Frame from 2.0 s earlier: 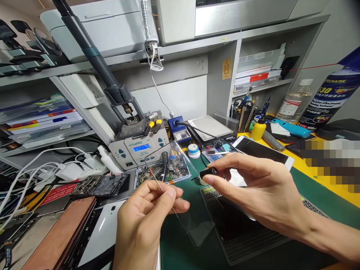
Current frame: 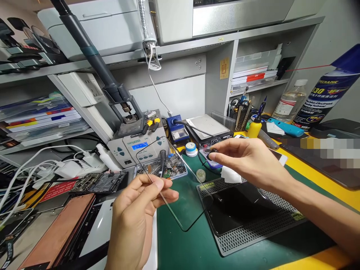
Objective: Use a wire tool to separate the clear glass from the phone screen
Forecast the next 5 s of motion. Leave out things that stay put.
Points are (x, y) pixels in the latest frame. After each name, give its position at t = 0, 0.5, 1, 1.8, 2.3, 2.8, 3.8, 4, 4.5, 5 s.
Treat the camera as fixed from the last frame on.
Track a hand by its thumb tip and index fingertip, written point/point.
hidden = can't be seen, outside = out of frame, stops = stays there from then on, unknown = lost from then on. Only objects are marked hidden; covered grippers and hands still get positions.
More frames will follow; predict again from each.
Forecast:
clear glass phone panel: (169, 184) (169, 180) (168, 179) (164, 175) (159, 168) (163, 165) (160, 170) (162, 172) (176, 180) (176, 183)
small black cap-like tool with thin tip: (212, 153) (210, 157) (209, 158) (200, 162) (200, 164) (202, 163) (205, 158) (210, 151) (202, 163) (192, 172)
left hand: (162, 177)/(162, 184) (160, 177)/(161, 182) (160, 175)/(159, 180) (154, 172)/(153, 177) (154, 170)/(146, 168) (155, 172)/(151, 173) (162, 172)/(156, 178) (162, 173)/(157, 179) (175, 180)/(170, 187) (179, 184)/(171, 189)
right hand: (207, 155)/(209, 154) (208, 159)/(204, 154) (208, 160)/(204, 156) (199, 166)/(195, 160) (201, 168)/(196, 163) (200, 167)/(197, 163) (201, 163)/(204, 163) (207, 154)/(211, 155) (201, 170)/(203, 160) (193, 182)/(192, 168)

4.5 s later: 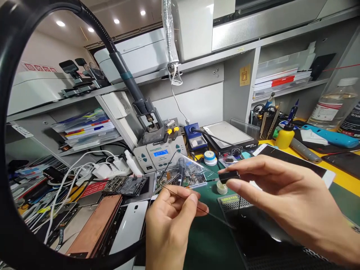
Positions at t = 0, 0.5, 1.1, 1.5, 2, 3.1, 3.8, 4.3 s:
clear glass phone panel: (200, 191) (199, 194) (199, 193) (199, 191) (197, 191) (191, 185) (189, 182) (187, 181)
small black cap-like tool with thin tip: (228, 176) (218, 184) (217, 185) (218, 185) (219, 186) (220, 190) (222, 192) (223, 192)
left hand: (199, 191)/(193, 197) (203, 195)/(195, 200) (203, 196)/(195, 200) (203, 195)/(194, 200) (199, 193)/(191, 198) (195, 190)/(188, 193) (191, 189)/(185, 192) (187, 188)/(181, 192)
right hand: (227, 183)/(228, 172) (218, 196)/(217, 180) (219, 193)/(215, 182) (220, 192)/(216, 181) (223, 193)/(218, 186) (224, 194)/(221, 188) (226, 195)/(223, 192) (226, 196)/(223, 192)

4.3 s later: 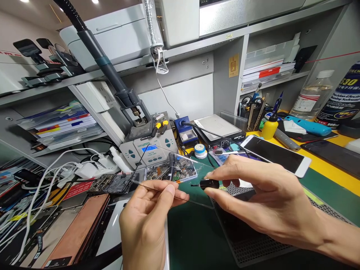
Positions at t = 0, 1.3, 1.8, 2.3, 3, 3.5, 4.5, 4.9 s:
clear glass phone panel: (174, 175) (167, 172) (165, 172) (164, 171) (163, 171) (161, 171) (193, 215) (184, 210)
small black cap-like tool with thin tip: (209, 184) (209, 188) (209, 191) (208, 193) (208, 196) (209, 199) (232, 152) (213, 161)
left hand: (174, 182)/(169, 186) (164, 180)/(161, 186) (161, 181)/(159, 185) (161, 181)/(158, 185) (159, 180)/(156, 184) (160, 180)/(157, 184) (183, 190)/(185, 194) (176, 185)/(177, 197)
right hand: (212, 188)/(209, 184) (212, 192)/(209, 187) (212, 196)/(210, 192) (211, 197)/(209, 195) (213, 202)/(209, 199) (215, 206)/(211, 202) (228, 158)/(225, 150) (214, 165)/(209, 159)

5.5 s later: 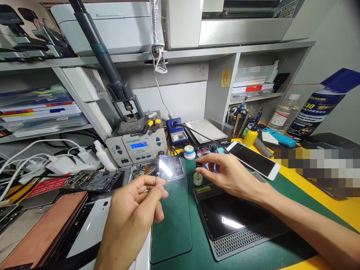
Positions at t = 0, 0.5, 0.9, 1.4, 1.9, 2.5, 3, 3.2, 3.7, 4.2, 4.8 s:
clear glass phone panel: (172, 206) (172, 207) (173, 207) (178, 212) (182, 220) (184, 220) (185, 221) (185, 222) (190, 223) (193, 224) (197, 225)
small black cap-like tool with thin tip: (199, 165) (200, 166) (201, 162) (215, 145) (198, 182) (195, 184) (196, 183) (196, 182) (196, 179) (195, 178) (196, 177)
left hand: (166, 183)/(166, 192) (167, 183)/(167, 193) (167, 184)/(167, 193) (171, 187)/(173, 192) (178, 194)/(180, 201) (180, 195)/(181, 201) (183, 198)/(182, 204) (183, 199)/(182, 205) (186, 204)/(186, 208) (190, 206)/(189, 213) (193, 211)/(191, 220)
right hand: (198, 170)/(194, 164) (198, 169)/(196, 167) (199, 165)/(197, 163) (210, 150)/(210, 145) (200, 189)/(194, 175) (199, 191)/(192, 177) (199, 188)/(192, 177) (199, 188)/(192, 176) (199, 187)/(193, 174) (200, 186)/(195, 174) (200, 183)/(194, 171)

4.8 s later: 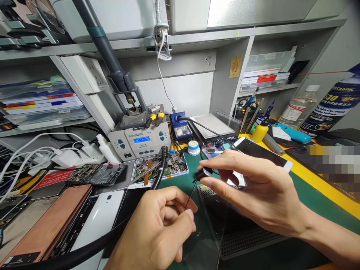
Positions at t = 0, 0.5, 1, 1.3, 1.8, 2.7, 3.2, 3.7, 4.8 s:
clear glass phone panel: (204, 225) (204, 226) (206, 226) (206, 226) (184, 201) (167, 177) (157, 177) (154, 173) (141, 177)
small black cap-like tool with thin tip: (202, 174) (205, 173) (207, 171) (207, 171) (244, 130) (233, 137) (222, 148) (219, 154) (192, 225)
left hand: (199, 211)/(196, 220) (200, 213)/(197, 217) (199, 214)/(197, 217) (199, 214)/(197, 218) (175, 183)/(175, 184) (154, 168)/(150, 168) (144, 167)/(138, 169) (137, 170)/(132, 176) (138, 176)/(139, 187)
right hand: (207, 181)/(201, 168) (209, 179)/(203, 165) (209, 177)/(204, 165) (209, 177)/(204, 164) (241, 129)/(237, 124) (235, 132)/(230, 136) (224, 149)/(219, 148) (220, 155)/(215, 154) (195, 224)/(190, 231)

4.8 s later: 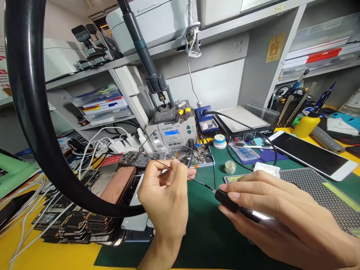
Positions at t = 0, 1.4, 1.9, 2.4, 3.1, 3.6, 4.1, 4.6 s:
clear glass phone panel: (179, 160) (197, 160) (221, 190) (218, 196) (219, 193) (217, 190) (220, 190) (225, 190)
small black cap-like tool with thin tip: (226, 200) (283, 159) (282, 150) (252, 155) (252, 153) (253, 153) (271, 137) (276, 136)
left hand: (177, 160)/(178, 168) (193, 159)/(197, 168) (218, 170)/(214, 180) (221, 184)/(224, 194) (220, 185)/(223, 197) (220, 187)/(223, 197) (218, 185)/(220, 194) (207, 167)/(208, 181)
right hand: (227, 201)/(225, 201) (274, 168)/(291, 154) (278, 161)/(288, 144) (250, 167)/(252, 149) (250, 164)/(251, 151) (250, 162)/(250, 149) (271, 146)/(268, 135) (282, 137)/(268, 136)

